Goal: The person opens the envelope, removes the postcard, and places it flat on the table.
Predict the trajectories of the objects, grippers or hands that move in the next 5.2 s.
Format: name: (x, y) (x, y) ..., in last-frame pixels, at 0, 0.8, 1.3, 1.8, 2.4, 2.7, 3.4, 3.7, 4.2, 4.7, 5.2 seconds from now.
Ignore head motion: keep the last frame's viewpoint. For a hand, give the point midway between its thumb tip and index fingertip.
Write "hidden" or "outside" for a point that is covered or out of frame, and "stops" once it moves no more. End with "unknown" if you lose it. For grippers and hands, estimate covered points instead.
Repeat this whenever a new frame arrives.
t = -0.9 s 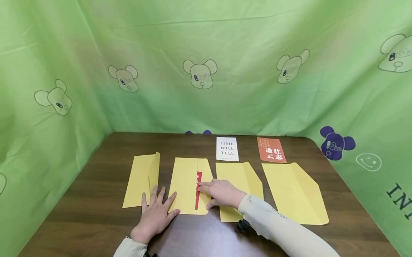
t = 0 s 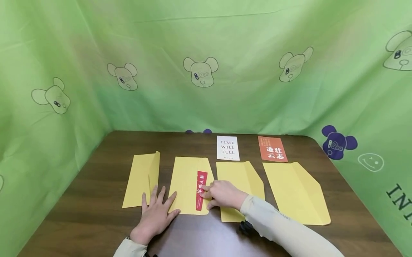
red postcard with white Chinese text: (200, 190) (200, 191) (201, 191) (201, 192) (200, 190) (200, 190) (201, 190) (202, 190) (208, 190) (216, 185) (214, 177)
right hand: (215, 203) (214, 192) (213, 175) (218, 169) (216, 185) (215, 187) (215, 186) (219, 185) (228, 184) (236, 179) (235, 171)

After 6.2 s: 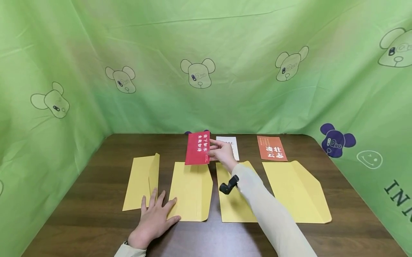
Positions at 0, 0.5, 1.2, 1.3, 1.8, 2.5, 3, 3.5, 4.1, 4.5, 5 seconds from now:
right hand: (219, 146) (219, 147) (219, 146) (219, 145) (220, 144) (211, 153) (196, 169) (176, 188) (156, 206) (158, 211) (172, 206)

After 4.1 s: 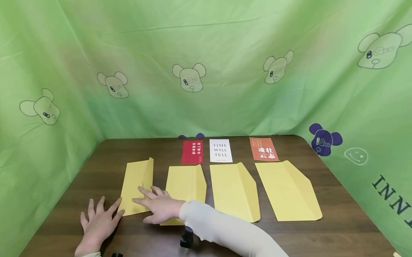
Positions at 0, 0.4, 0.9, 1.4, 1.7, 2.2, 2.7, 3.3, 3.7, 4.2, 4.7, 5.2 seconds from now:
right hand: (150, 210) (152, 215) (166, 210) (169, 201) (167, 200) (165, 198) (165, 201) (166, 207) (167, 210) (164, 210) (165, 209) (165, 186)

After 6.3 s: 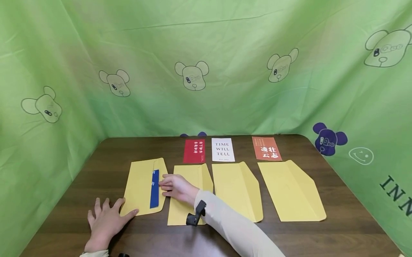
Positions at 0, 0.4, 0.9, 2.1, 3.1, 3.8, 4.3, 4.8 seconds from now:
blue postcard with white Chinese text: (154, 189) (154, 189) (154, 189) (155, 188) (169, 179) (163, 159) (166, 155) (166, 154)
left hand: (142, 204) (142, 205) (141, 205) (141, 205) (138, 210) stops
right hand: (173, 180) (170, 184) (169, 186) (170, 188) (190, 175) (185, 161) (186, 157) (186, 155)

